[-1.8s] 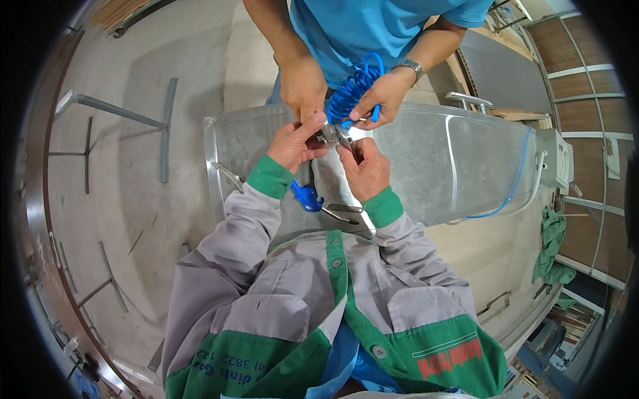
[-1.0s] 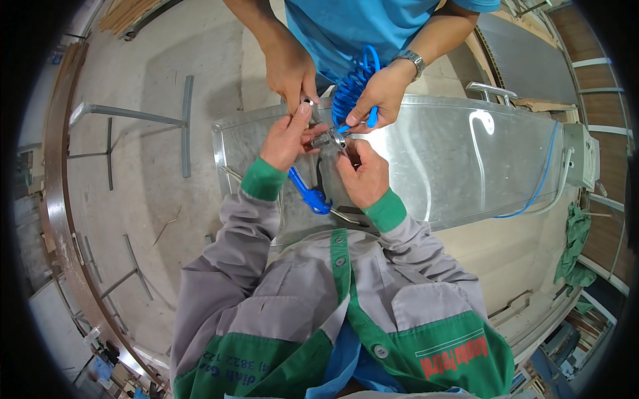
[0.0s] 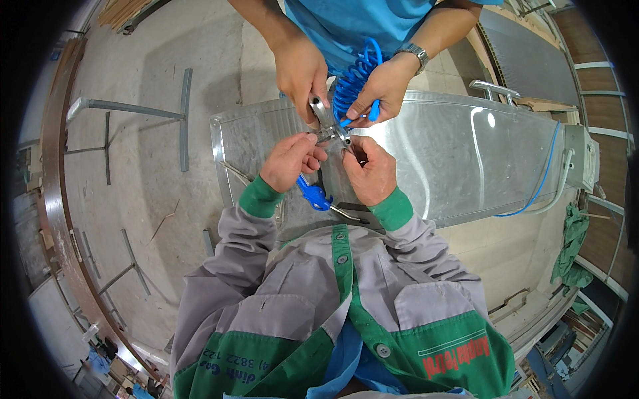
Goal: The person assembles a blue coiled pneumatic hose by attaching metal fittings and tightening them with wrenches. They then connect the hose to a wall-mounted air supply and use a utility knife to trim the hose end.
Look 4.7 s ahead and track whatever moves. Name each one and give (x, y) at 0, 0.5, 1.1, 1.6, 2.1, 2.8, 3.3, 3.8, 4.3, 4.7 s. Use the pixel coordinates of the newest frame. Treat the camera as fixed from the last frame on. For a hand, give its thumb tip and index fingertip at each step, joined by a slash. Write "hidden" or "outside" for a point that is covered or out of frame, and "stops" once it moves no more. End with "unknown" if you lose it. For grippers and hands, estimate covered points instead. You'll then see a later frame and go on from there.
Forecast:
small silver adjustable wrench: (352, 148) (355, 149) (358, 162) (355, 161) (359, 157) (359, 161) (357, 157) (354, 155) stops
left hand: (310, 134)/(323, 145) (312, 139)/(324, 153) (315, 143)/(325, 161) (318, 145)/(329, 160) (321, 145)/(328, 159) (324, 151)/(330, 167) (325, 147)/(332, 163) (320, 147)/(328, 166) stops
right hand: (348, 151)/(351, 142) (350, 153)/(353, 143) (350, 172)/(355, 154) (353, 170)/(354, 144) (353, 167)/(362, 138) (354, 171)/(360, 142) (350, 164)/(355, 146) (347, 162)/(349, 141) (343, 159)/(344, 156) (339, 161)/(344, 159)

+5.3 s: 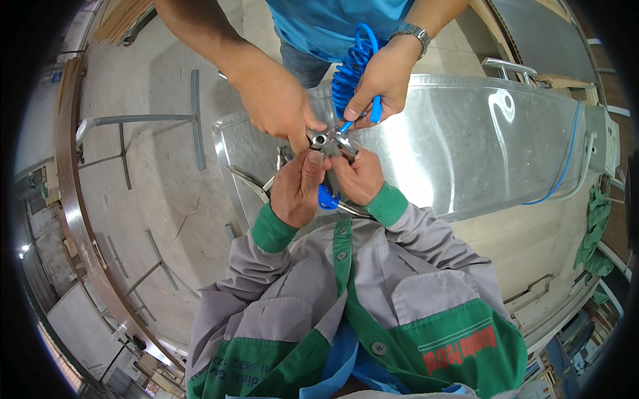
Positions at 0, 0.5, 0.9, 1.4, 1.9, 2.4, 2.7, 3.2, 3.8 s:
blue coiled air hose with metal fittings: (350, 76) (350, 76) (349, 76) (350, 81) (350, 84) (356, 84) (363, 82) (378, 63) (353, 94)
small silver adjustable wrench: (348, 150) (346, 151) (345, 159) (346, 163) (352, 170) (359, 172) (362, 171) (349, 143) (325, 119)
large silver adjustable wrench: (316, 139) (316, 139) (316, 139) (316, 139) (312, 159) (321, 158) (320, 152) (307, 131) (310, 140)
left hand: (312, 151)/(324, 166) (317, 153)/(327, 169) (311, 159)/(328, 173) (231, 144)/(216, 122) (253, 111)/(250, 78) (261, 106)/(261, 85) (279, 110)/(280, 92) (322, 157)/(327, 139) (335, 213)/(328, 222)
right hand: (329, 155)/(330, 154) (331, 157)/(331, 150) (322, 161)/(323, 151) (324, 167)/(327, 156) (333, 176)/(335, 162) (339, 192)/(348, 185) (343, 188)/(355, 183) (334, 157)/(336, 129) (325, 137)/(325, 127)

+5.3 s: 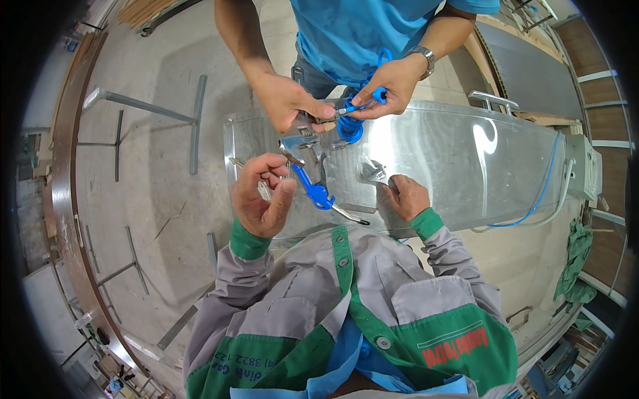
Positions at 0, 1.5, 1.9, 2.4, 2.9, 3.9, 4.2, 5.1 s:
blue coiled air hose with metal fittings: (351, 115) (351, 115) (351, 115) (367, 113) (367, 112) (373, 114) (372, 114) (376, 110)
small silver adjustable wrench: (380, 178) (381, 181) (389, 184) (385, 187) (366, 184) stops
left hand: (289, 180)/(277, 160) (297, 195)/(292, 189) (335, 155)/(329, 141) (337, 161)/(330, 153) (343, 176)/(336, 161) (342, 177)/(334, 165) (339, 176)/(331, 160) (343, 178)/(336, 163)
right hand: (387, 189)/(393, 182) (369, 183)/(373, 181) (394, 196)/(399, 184) (387, 200)/(390, 198) (373, 193)/(362, 197) (371, 194)/(360, 200) (372, 194)/(361, 201) (368, 197)/(360, 205)

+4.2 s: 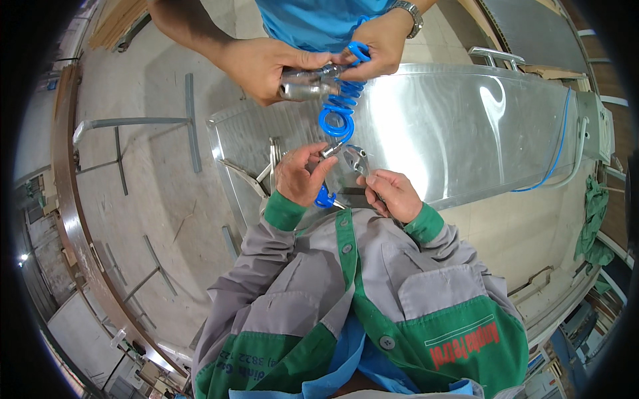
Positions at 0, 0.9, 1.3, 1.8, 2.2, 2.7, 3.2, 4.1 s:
right hand: (370, 178)/(360, 186) (366, 181)/(359, 191) (367, 181)/(357, 188) (365, 186)/(363, 196) (366, 186)/(358, 189) (366, 184)/(357, 188) (365, 183)/(357, 188) (363, 184)/(368, 199)

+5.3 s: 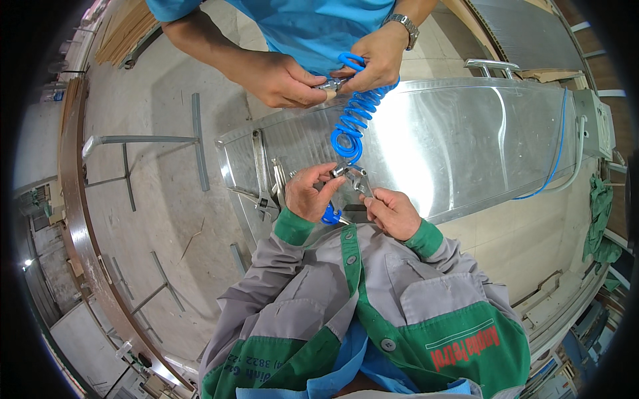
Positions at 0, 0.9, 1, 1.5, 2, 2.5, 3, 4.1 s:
blue coiled air hose with metal fittings: (357, 112) (349, 109) (348, 109) (353, 114) (352, 118) (335, 117) (326, 110) (327, 132)
small silver adjustable wrench: (361, 186) (379, 180) (385, 179) (409, 175) (410, 173) (409, 172) (411, 173) (405, 185)
left hand: (340, 182)/(332, 165) (329, 169)/(323, 160) (326, 168)/(321, 159) (329, 173)/(325, 161) (330, 174)/(326, 164) (331, 175)/(326, 165) (325, 175)/(319, 162) (327, 200)/(321, 184)
right hand: (367, 201)/(361, 206) (382, 196)/(384, 197) (388, 193)/(391, 188) (411, 184)/(414, 170) (411, 182)/(415, 169) (411, 180)/(415, 168) (412, 180)/(416, 167) (346, 191)/(343, 179)

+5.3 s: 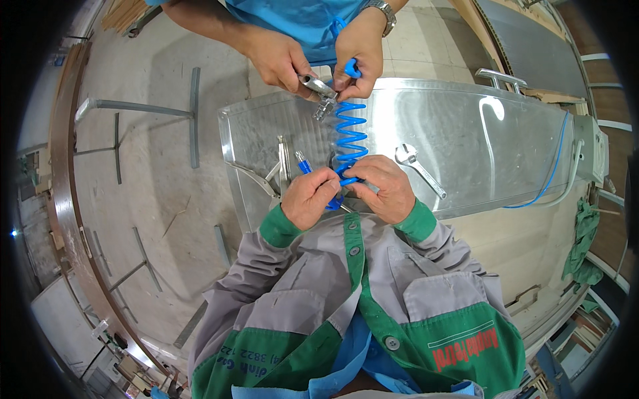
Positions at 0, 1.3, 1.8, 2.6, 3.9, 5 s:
blue coiled air hose with metal fittings: (350, 130) (341, 100) (339, 100) (331, 80) (338, 82) (339, 77)
small silver adjustable wrench: (420, 171) (367, 121) (363, 110) (354, 112) (361, 109) (363, 103)
left hand: (335, 182)/(336, 188) (316, 94)/(329, 108) (328, 105)/(324, 115) (336, 119)/(328, 125) (346, 118)/(335, 125) (345, 113)/(338, 122)
right hand: (354, 187)/(352, 173) (373, 136)/(370, 128) (371, 125)/(366, 117) (357, 123)/(360, 110) (352, 120)/(359, 113) (354, 114)/(357, 104)

